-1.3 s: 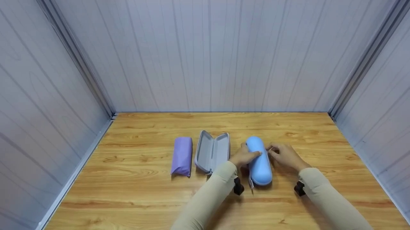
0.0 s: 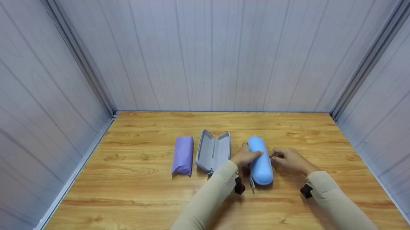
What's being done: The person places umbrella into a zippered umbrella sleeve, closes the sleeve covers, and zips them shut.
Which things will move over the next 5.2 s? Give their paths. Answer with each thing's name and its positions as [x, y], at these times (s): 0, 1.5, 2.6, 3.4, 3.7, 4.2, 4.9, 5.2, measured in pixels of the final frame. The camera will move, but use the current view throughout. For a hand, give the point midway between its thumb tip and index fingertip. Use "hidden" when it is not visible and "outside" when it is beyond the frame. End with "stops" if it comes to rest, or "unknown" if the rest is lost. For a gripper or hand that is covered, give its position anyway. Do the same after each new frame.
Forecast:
right hand: [268, 157] [271, 165] [271, 166] [272, 166] [272, 165] [275, 169] [276, 172] [277, 172]

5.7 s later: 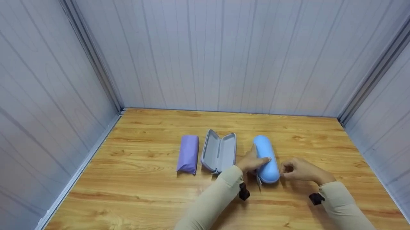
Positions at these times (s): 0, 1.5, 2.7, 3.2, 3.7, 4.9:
left hand: [260, 149] [267, 150] [268, 151] [268, 151] [268, 151] [273, 181]
right hand: [280, 175] [277, 184] [278, 169] [273, 153] [267, 148] [267, 149]

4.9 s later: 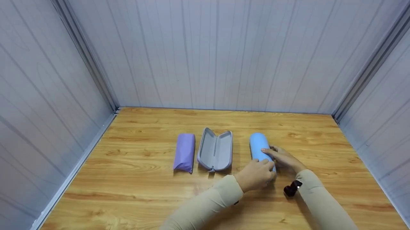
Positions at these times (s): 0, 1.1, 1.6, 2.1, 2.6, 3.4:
left hand: [269, 177] [265, 179] [261, 181] stops

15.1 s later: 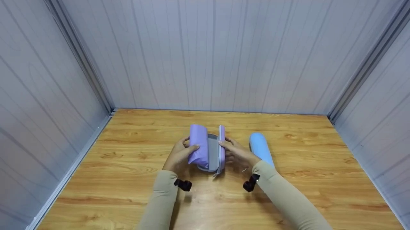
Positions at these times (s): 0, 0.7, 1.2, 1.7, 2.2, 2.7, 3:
folded purple umbrella: [199, 146] [208, 149] stops
left hand: [193, 140] [204, 143] [204, 145] [203, 146] [198, 157] stops

